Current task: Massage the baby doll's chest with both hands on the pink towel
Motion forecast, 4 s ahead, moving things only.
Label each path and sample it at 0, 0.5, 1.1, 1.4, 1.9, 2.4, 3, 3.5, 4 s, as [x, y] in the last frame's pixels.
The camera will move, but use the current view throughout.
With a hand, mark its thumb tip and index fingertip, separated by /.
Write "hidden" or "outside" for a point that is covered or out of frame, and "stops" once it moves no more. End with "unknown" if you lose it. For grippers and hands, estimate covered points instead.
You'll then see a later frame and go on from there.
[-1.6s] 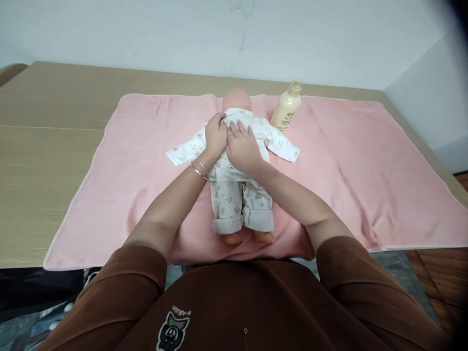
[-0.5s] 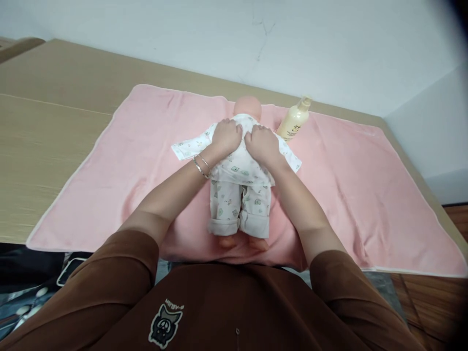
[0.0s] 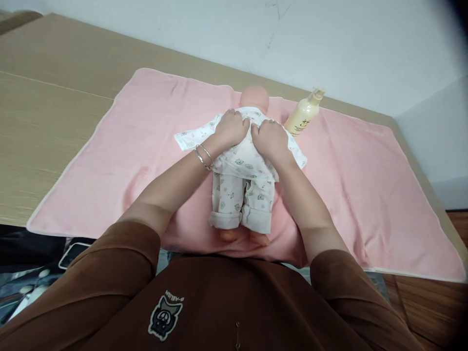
right hand: [254, 123]/[261, 127] [252, 128]/[257, 134] [256, 118]/[258, 119] [253, 124]/[259, 120] [254, 128]/[254, 133] [255, 121]/[257, 131] [252, 121]/[256, 129] [252, 116]/[257, 119] [250, 124]/[251, 118]

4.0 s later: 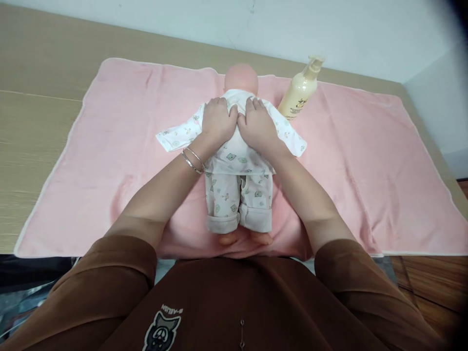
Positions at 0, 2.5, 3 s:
right hand: [238, 112]/[239, 104] [308, 52]/[311, 22] [304, 75]/[300, 56]

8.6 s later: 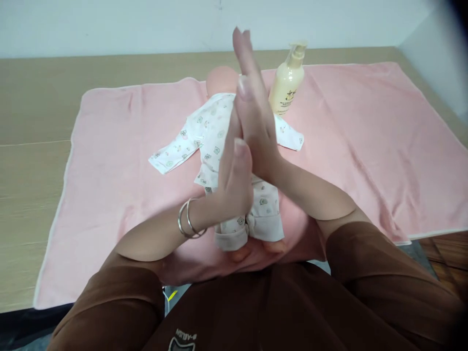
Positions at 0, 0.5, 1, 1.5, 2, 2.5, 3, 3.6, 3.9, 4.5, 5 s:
baby doll in white patterned pajamas: [231, 161] [237, 165] stops
right hand: [244, 82]/[232, 35] [222, 122]/[216, 105] [220, 124]/[219, 106] [221, 134]/[215, 112] [225, 121]/[225, 100] [229, 112]/[228, 103] [233, 115]/[235, 101] [232, 114]/[236, 103] [232, 120]/[237, 104] [233, 112]/[238, 103] [233, 118]/[240, 97]

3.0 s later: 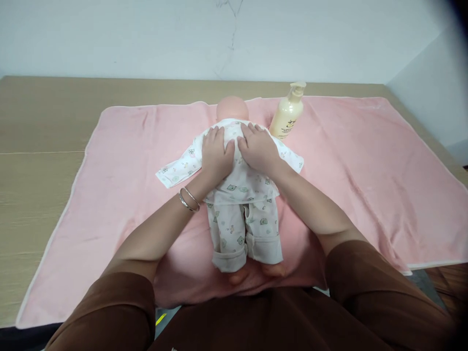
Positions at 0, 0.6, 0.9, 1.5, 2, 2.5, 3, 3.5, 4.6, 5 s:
left hand: [233, 143]/[227, 129] [237, 141]/[229, 131] [233, 140]/[229, 128] [236, 145]/[233, 136] [236, 143]/[229, 132] [235, 144]/[230, 134] [229, 138]/[227, 134] [232, 143]/[231, 144] [230, 132]/[228, 141] [234, 138]/[231, 141]
right hand: [240, 138]/[242, 126] [238, 137]/[243, 127] [238, 142]/[243, 128] [240, 136]/[245, 127] [240, 140]/[247, 122] [238, 137]/[247, 128] [235, 142]/[241, 137] [235, 138]/[241, 130] [234, 145]/[239, 140] [236, 139]/[240, 137]

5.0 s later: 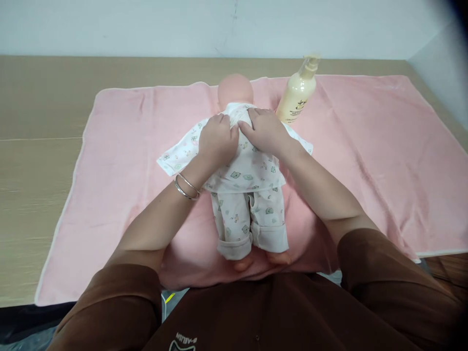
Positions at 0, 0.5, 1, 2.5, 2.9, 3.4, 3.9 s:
left hand: [238, 120]/[235, 125] [236, 116]/[230, 118] [242, 125]/[235, 118] [238, 126]/[230, 117] [228, 119]/[226, 123] [230, 119]/[227, 123] [214, 115]/[215, 108]
right hand: [240, 122]/[244, 121] [236, 118]/[243, 121] [238, 119]/[245, 120] [242, 119]/[242, 116] [238, 132]/[237, 123] [236, 123]/[240, 105] [233, 128]/[229, 108]

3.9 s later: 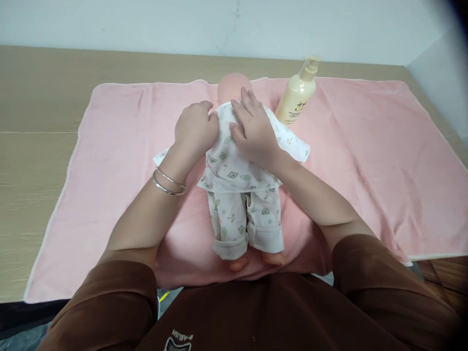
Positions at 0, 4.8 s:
left hand: [213, 114]/[214, 107] [271, 27]/[285, 40]
right hand: [232, 127]/[229, 108] [319, 59]/[320, 24]

